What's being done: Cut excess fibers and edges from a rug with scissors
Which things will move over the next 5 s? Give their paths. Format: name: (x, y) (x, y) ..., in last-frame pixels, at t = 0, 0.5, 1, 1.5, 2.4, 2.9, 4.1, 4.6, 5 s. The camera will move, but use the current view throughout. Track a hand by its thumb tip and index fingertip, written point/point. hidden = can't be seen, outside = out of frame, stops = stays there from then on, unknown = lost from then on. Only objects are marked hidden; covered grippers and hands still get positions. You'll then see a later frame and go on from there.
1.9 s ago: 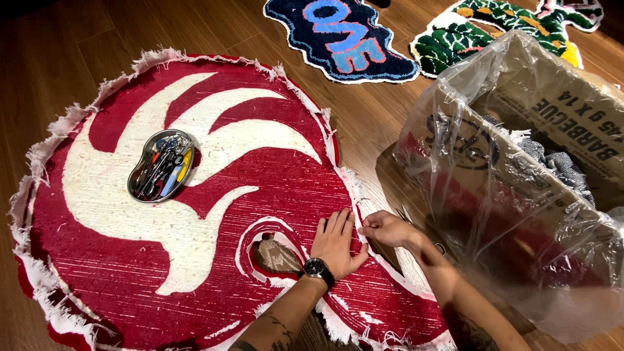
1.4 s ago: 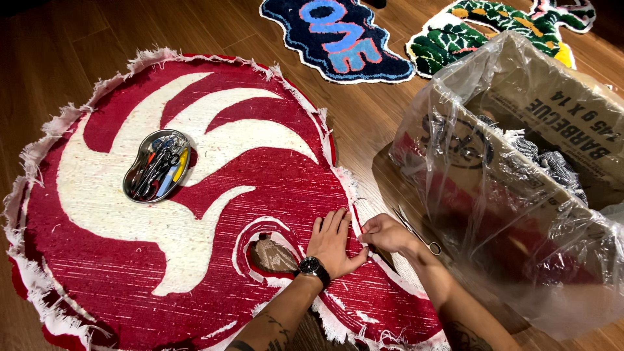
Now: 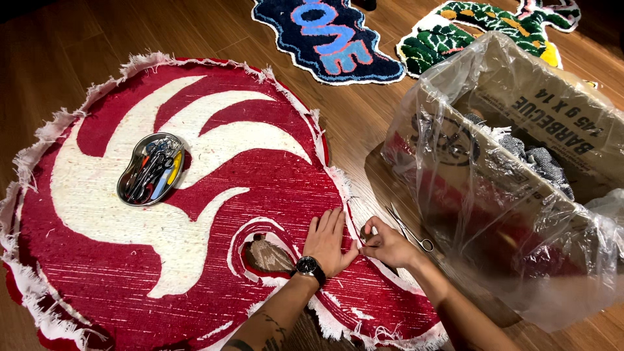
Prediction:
small steel scissors: (408, 229) (408, 229) (408, 229) (408, 229) (408, 229) (397, 218) (401, 235) (383, 233) (366, 224)
left hand: (356, 245)/(345, 214) (349, 224)/(343, 201) (348, 225)/(336, 201) (348, 226)/(340, 203) (349, 225)/(342, 204) (349, 225)/(347, 209) (347, 216)/(337, 199) (339, 194)/(355, 174) (345, 193)/(345, 191)
right hand: (362, 255)/(366, 237) (362, 224)/(362, 217) (346, 208)/(345, 208) (346, 208)/(346, 208) (349, 205)/(350, 209) (389, 228)/(388, 222) (407, 256)/(410, 256) (382, 241)/(381, 248) (363, 239)/(370, 246)

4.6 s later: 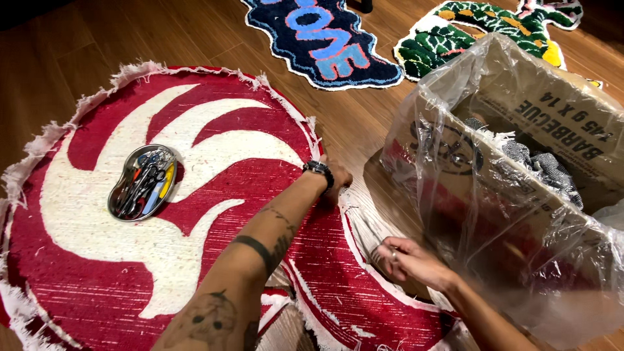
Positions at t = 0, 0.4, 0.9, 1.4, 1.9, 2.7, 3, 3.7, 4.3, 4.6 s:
small steel scissors: (382, 248) (363, 241) (357, 230) (357, 230) (356, 225) (359, 221) (358, 218) stops
left hand: (337, 203)/(353, 182) (343, 202)/(343, 200) (352, 204)/(349, 204) (351, 203)/(350, 204) (352, 201)/(350, 200) (354, 196)/(354, 193) (339, 194)/(345, 192) (346, 186)/(356, 187) (348, 188)/(345, 184) (347, 187)/(345, 185)
right hand: (381, 253)/(381, 260) (362, 251)/(369, 259) (356, 238)/(363, 245) (357, 241)/(363, 245) (355, 236)/(362, 241) (357, 231)/(365, 236) (356, 225)/(364, 231) (359, 230)/(368, 230) stops

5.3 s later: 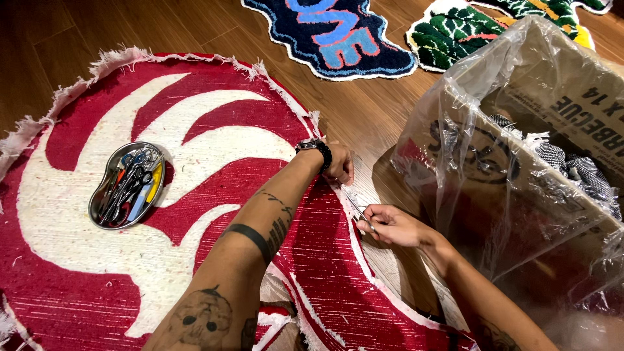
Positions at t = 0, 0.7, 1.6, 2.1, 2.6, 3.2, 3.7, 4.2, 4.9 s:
red and white tufted rug: (178, 222) (179, 222) (177, 223) (179, 223) (180, 223) (179, 224) (180, 225) (177, 232) (168, 259)
small steel scissors: (361, 214) (357, 208) (357, 205) (361, 207) (355, 203) (359, 206) (390, 246) (408, 257) (418, 262)
frayed white fabric scrap: hidden hidden hidden hidden hidden (352, 178) (359, 193) (439, 108) hidden
left hand: (350, 186)/(349, 181) (350, 185)/(349, 182) (353, 183)/(350, 179) (342, 181)/(339, 178) (345, 180)/(340, 177) (354, 172)/(350, 169) (359, 201)/(359, 193) (431, 109)/(425, 112) (320, 267)/(305, 239)
right hand: (359, 226)/(367, 228) (354, 217)/(362, 220) (354, 217)/(364, 222) (360, 218)/(368, 223) (354, 214)/(363, 218) (361, 221)/(369, 220) (397, 274)/(404, 260) (400, 284)/(420, 278) (418, 298)/(425, 281)

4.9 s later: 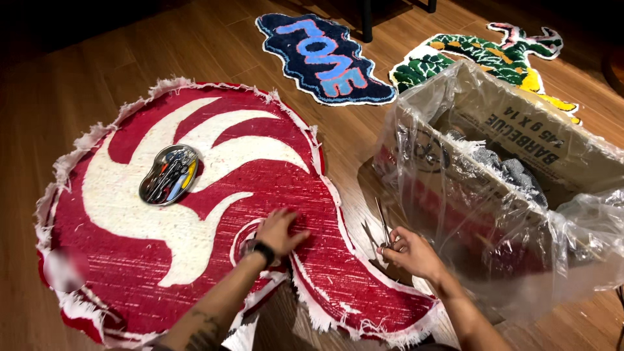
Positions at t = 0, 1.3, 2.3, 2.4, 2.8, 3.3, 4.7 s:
red and white tufted rug: (208, 208) (204, 206) (193, 202) (198, 206) (222, 230) (222, 231) (224, 201)
small steel scissors: (385, 230) (341, 248) (316, 256) (328, 256) (379, 255) (397, 221) (363, 216)
left hand: (312, 230)/(302, 214) (237, 241)/(191, 229) (207, 234)/(185, 214) (218, 244)/(194, 221) (261, 274)/(230, 249) (262, 270)/(236, 254) (349, 186)/(352, 187)
right hand: (384, 255)/(391, 245) (338, 266)/(347, 258) (322, 278)/(321, 269) (336, 278)/(335, 268) (387, 276)/(391, 267) (388, 236)/(400, 226) (357, 228)/(365, 236)

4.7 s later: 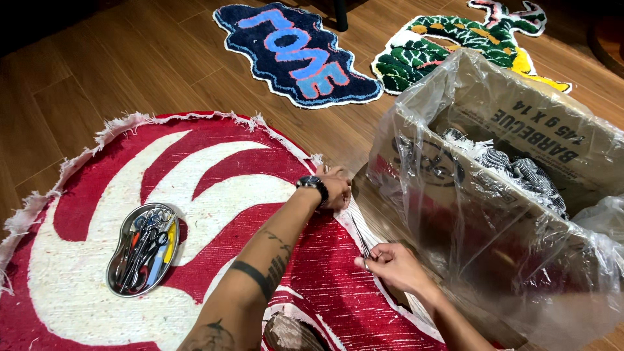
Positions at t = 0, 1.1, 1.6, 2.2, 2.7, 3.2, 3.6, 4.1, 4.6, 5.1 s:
small steel scissors: (364, 245) (351, 236) (351, 236) (351, 236) (349, 232) (349, 233) (347, 227) (347, 225) (345, 217) (347, 216)
left hand: (342, 207)/(345, 208) (351, 207)/(353, 203) (352, 190)/(353, 184) (328, 213)/(329, 193) stops
right hand: (358, 262)/(368, 268) (346, 240)/(354, 255) (346, 239)/(354, 254) (350, 243)/(356, 255) (343, 235)/(350, 249) (345, 240)/(351, 252) (340, 228)/(346, 245) (342, 233)/(348, 246) (344, 225)/(346, 238) (346, 222)/(351, 236)

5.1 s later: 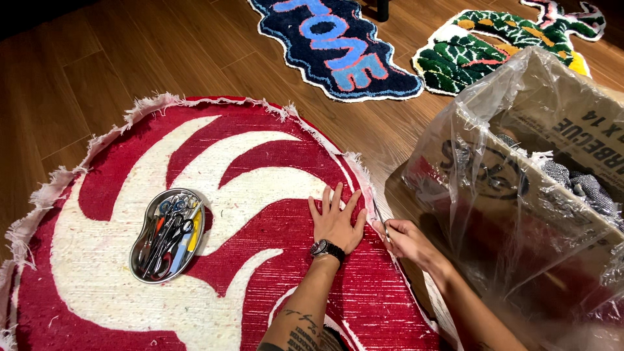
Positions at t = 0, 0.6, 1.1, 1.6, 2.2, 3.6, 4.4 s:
small steel scissors: (380, 218) (381, 217) (381, 208) (384, 209) (382, 205) (376, 194) (373, 188)
right hand: (379, 225)/(383, 240) (381, 225)/(388, 236) (377, 213)/(385, 226) (382, 216)/(391, 225) (379, 212)/(388, 219) (373, 199)/(381, 208) (369, 193)/(377, 200)

